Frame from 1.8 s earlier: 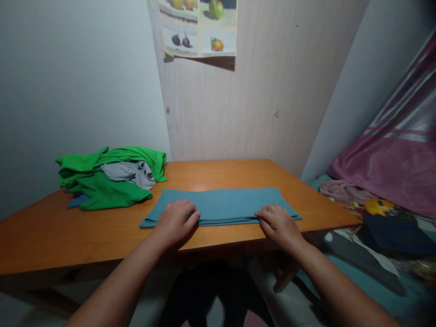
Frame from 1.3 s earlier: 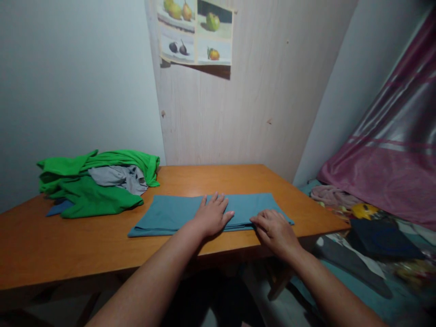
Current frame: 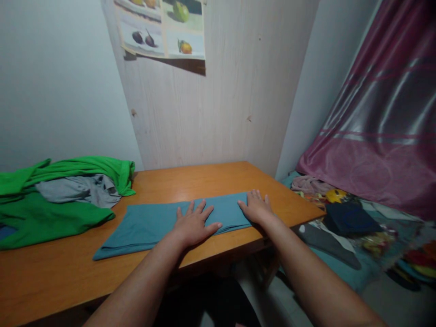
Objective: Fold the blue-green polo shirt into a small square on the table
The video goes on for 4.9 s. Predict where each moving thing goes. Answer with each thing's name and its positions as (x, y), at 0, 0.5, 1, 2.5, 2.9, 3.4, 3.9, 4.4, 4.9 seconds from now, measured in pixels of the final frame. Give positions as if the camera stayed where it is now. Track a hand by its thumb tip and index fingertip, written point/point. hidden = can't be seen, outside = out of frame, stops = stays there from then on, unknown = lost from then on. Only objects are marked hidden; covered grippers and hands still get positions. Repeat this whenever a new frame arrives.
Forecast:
blue-green polo shirt: (193, 222) (192, 222) (191, 221) (197, 219) (202, 221) (202, 223) (201, 220) (200, 220) (198, 222)
right hand: (238, 200)/(248, 192) (237, 198)/(244, 191) (220, 204)/(223, 194) (201, 206)/(206, 200) (201, 212)/(209, 201) stops

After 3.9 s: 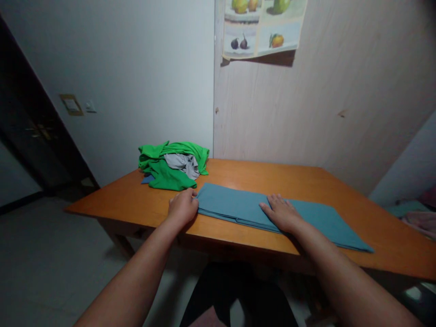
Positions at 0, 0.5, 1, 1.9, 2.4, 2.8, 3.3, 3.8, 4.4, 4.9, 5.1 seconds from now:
left hand: (194, 199)/(195, 196) (220, 212)/(222, 204) (225, 214)/(228, 213) (238, 196)/(235, 197) (236, 201)/(222, 190) (225, 195)/(217, 190) (224, 196)/(211, 186) (213, 200)/(204, 189) (222, 198)/(221, 190) (247, 197)/(245, 191) (258, 203)/(258, 194)

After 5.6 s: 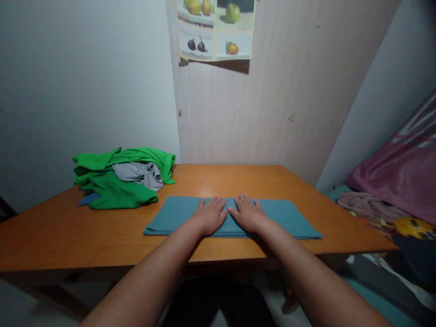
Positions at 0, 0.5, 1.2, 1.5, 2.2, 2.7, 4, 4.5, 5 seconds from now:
blue-green polo shirt: (229, 217) (227, 218) (222, 218) (220, 217) (222, 217) (226, 216) (229, 216) stops
left hand: (228, 212)/(226, 202) (227, 211)/(227, 202) (231, 212)/(224, 200) (232, 214)/(224, 199) (232, 215)/(225, 200) (239, 216)/(230, 201) (235, 219)/(230, 208) (227, 213)/(228, 205) (225, 212)/(228, 206)
right hand: (228, 207)/(235, 198) (224, 207)/(229, 199) (244, 204)/(252, 198) (252, 206)/(263, 198) (268, 206)/(280, 200) (269, 206)/(279, 199) (233, 211)/(240, 201) (233, 211)/(240, 201) (226, 207)/(232, 199)

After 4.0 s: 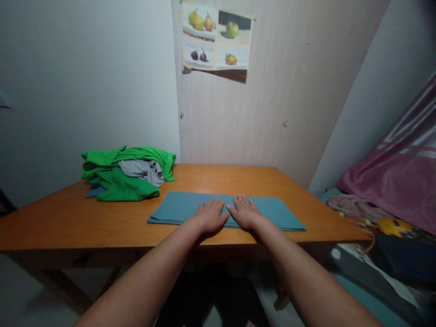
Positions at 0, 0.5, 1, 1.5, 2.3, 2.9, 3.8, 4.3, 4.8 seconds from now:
blue-green polo shirt: (224, 211) (225, 210) (226, 213) (226, 213) (223, 214) (221, 211) (221, 210) (234, 210) (250, 212)
left hand: (229, 212)/(225, 204) (223, 207)/(224, 201) (220, 207)/(223, 201) (206, 207)/(199, 199) (187, 204)/(179, 198) (168, 206)/(160, 208) (173, 202)/(164, 204) (193, 189)/(189, 190) (214, 201)/(210, 198)

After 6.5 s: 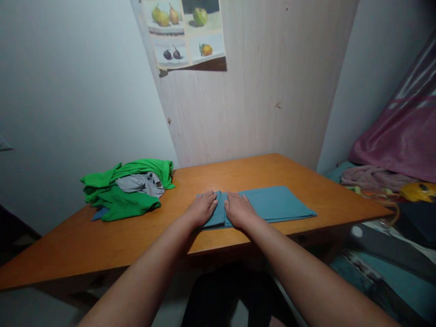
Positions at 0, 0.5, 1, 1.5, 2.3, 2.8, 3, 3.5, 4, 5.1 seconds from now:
blue-green polo shirt: (253, 205) (253, 207) (254, 206) (246, 207) (241, 209) (244, 210) (246, 212) (245, 210) (242, 209) (227, 209)
left hand: (217, 202)/(217, 196) (223, 206)/(220, 196) (224, 205)/(222, 196) (216, 201)/(219, 194) (230, 212)/(226, 200) (233, 216)/(226, 199) stops
right hand: (225, 201)/(227, 193) (225, 204)/(226, 196) (226, 204)/(227, 197) (220, 224)/(218, 210) (261, 197)/(259, 193) (297, 195)/(309, 204) (288, 198)/(300, 204) (290, 193)/(295, 195) (277, 191)/(274, 177) (240, 189)/(238, 189)

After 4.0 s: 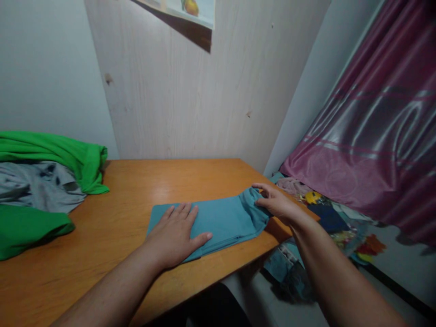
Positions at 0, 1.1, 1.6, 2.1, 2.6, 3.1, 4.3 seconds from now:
blue-green polo shirt: (215, 223) (200, 227) (198, 227) (199, 229) (200, 227) stops
left hand: (210, 236)/(196, 210) (206, 237)/(199, 209) (200, 228)/(198, 210) (198, 225)/(199, 208) (210, 232)/(203, 209) (212, 237)/(202, 210) (211, 244)/(201, 209)
right hand: (256, 204)/(250, 187) (219, 202)/(214, 199) (203, 222)/(199, 209) (201, 234)/(198, 210) (229, 203)/(223, 196) (219, 208)/(216, 199) unknown

